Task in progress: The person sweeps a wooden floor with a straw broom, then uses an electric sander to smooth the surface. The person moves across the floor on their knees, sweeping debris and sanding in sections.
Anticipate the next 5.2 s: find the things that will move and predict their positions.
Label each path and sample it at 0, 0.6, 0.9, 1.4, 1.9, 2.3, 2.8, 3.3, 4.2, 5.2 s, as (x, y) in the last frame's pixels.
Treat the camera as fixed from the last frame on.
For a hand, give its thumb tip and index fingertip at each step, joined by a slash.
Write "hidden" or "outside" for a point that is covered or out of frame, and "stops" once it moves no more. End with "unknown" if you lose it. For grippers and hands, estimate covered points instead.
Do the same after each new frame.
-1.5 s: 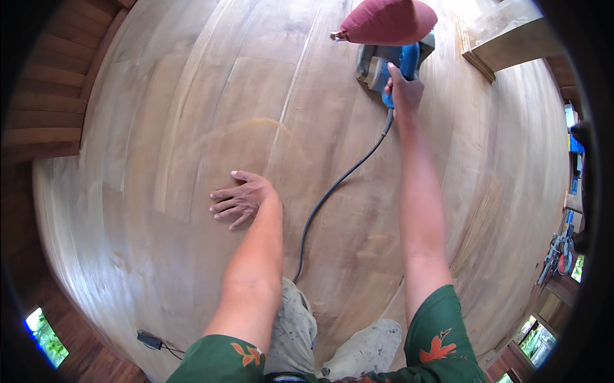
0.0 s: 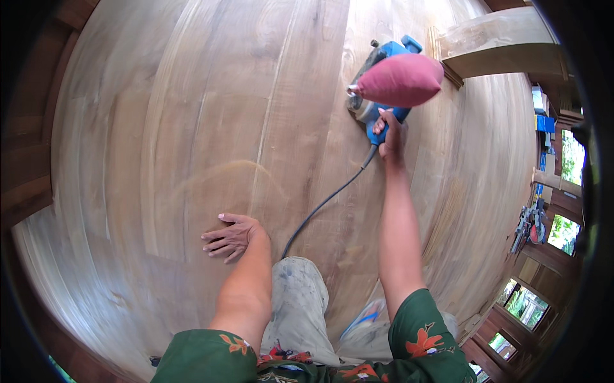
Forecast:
blue belt sander with pink dust bag: (386, 86) (354, 95) (347, 122) (304, 91) (233, 77) (274, 87) (364, 104) (405, 109) (392, 110) (364, 15)
right hand: (382, 113)/(387, 117) (348, 142)/(348, 149) (339, 177)/(336, 181) (288, 155)/(291, 162) (221, 132)/(226, 134) (265, 143)/(270, 143) (356, 149)/(355, 154) (408, 148)/(402, 146) (393, 168)/(391, 167) (358, 26)/(363, 31)

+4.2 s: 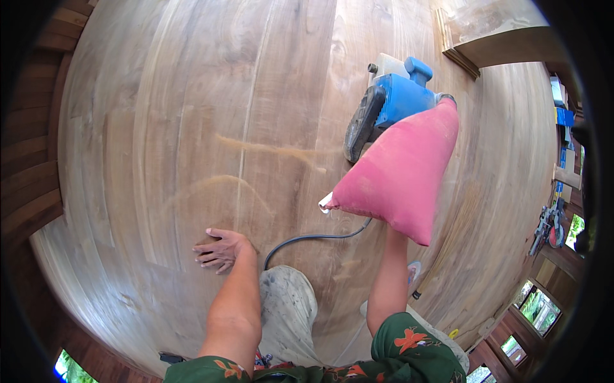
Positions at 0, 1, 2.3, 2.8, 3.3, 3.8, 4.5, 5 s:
blue belt sander with pink dust bag: (395, 120) (349, 7) (340, 47) outside (334, 29) (340, 79) (348, 52) outside
right hand: (396, 189)/(394, 187) (343, 21)/(350, 27) (330, 72)/(337, 80) (332, 8)/(339, 14) (330, 44)/(337, 48) (337, 133)/(340, 141) (345, 93)/(349, 104) (345, 6)/(352, 12)

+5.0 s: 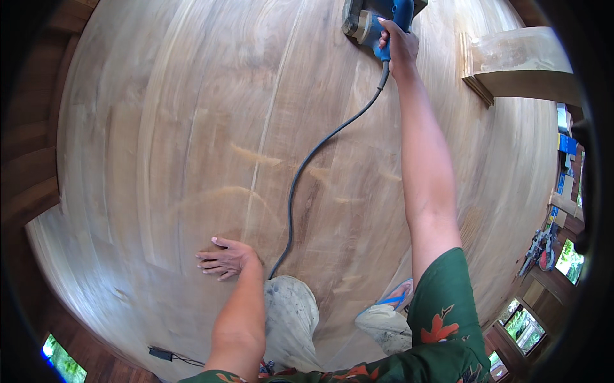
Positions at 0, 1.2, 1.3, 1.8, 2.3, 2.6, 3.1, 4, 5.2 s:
blue belt sander with pink dust bag: (386, 13) (380, 164) (382, 165) (404, 30) (414, 47) (411, 91) (394, 161) (420, 60) (425, 44)
right hand: (379, 21)/(385, 27) (357, 210)/(358, 215) (360, 208)/(361, 214) (404, 35)/(407, 43) (408, 60)/(412, 67) (399, 117)/(402, 124) (375, 208)/(374, 213) (415, 73)/(418, 81) (430, 37)/(432, 43)

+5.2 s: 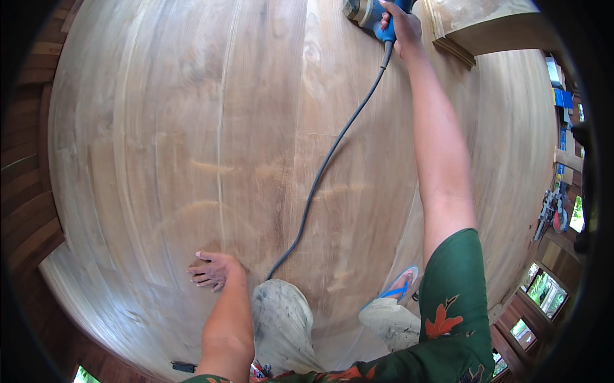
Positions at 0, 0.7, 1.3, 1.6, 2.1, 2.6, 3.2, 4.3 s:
blue belt sander with pink dust bag: (378, 11) (383, 57) (386, 128) (374, 168) (357, 200) (364, 172) (354, 212) (339, 211)
left hand: (198, 253)/(189, 271) (192, 248)/(183, 266) (189, 231)/(178, 251) (189, 225)/(175, 245) (195, 214)/(183, 236) (234, 248)/(231, 234) (222, 290)/(214, 284) (229, 267)/(214, 258)
right hand: (382, 2)/(386, 9) (386, 51)/(391, 60) (372, 147)/(377, 151) (356, 184)/(362, 189) (348, 221)/(353, 221) (352, 194)/(357, 193) (338, 237)/(343, 238) (332, 246)/(335, 242)

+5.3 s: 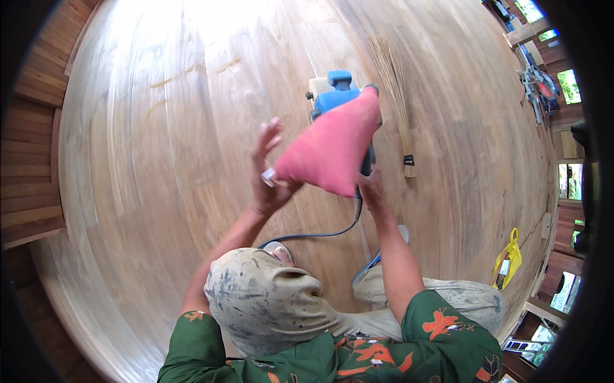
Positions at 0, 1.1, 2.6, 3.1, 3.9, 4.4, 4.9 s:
blue belt sander with pink dust bag: (342, 124) (309, 75) (324, 23) (333, 22) (276, 14) (264, 18) (278, 24)
left hand: (314, 177)/(267, 126) (225, 129)/(197, 125) (245, 126)/(190, 127) (244, 129)/(191, 130) (240, 133)/(185, 132) (230, 129)/(184, 133) (210, 122)/(184, 129)
right hand: (348, 170)/(353, 176) (312, 109)/(317, 114) (324, 42)/(329, 44) (337, 42)/(342, 43) (278, 33)/(279, 40) (265, 39)/(267, 44) (278, 49)/(281, 56)

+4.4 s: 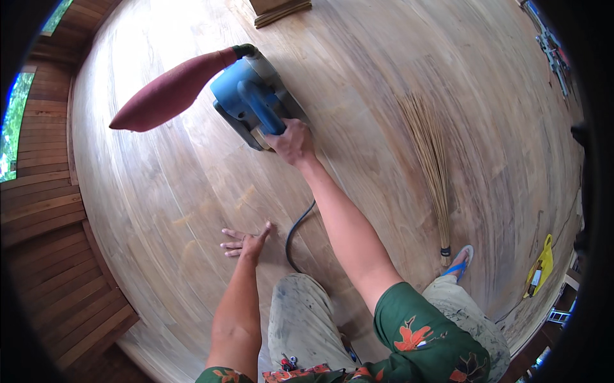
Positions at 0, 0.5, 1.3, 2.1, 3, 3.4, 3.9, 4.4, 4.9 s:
blue belt sander with pink dust bag: (256, 98) (277, 110) (240, 56) (236, 50) (225, 50) (232, 42) (224, 31) (217, 29) (211, 27)
left hand: (266, 222)/(223, 231) (244, 223)/(223, 234) (233, 199)/(214, 204) (211, 156)/(198, 177) (216, 170)/(202, 189) (228, 157)/(209, 178) unknown
right hand: (268, 134)/(273, 133) (290, 158)/(295, 159) (243, 86)/(251, 90) (235, 74)/(241, 76) (228, 70)/(235, 73) (229, 43)/(237, 46) (219, 26)/(226, 26) (210, 19)/(216, 18) (210, 36)/(217, 39)

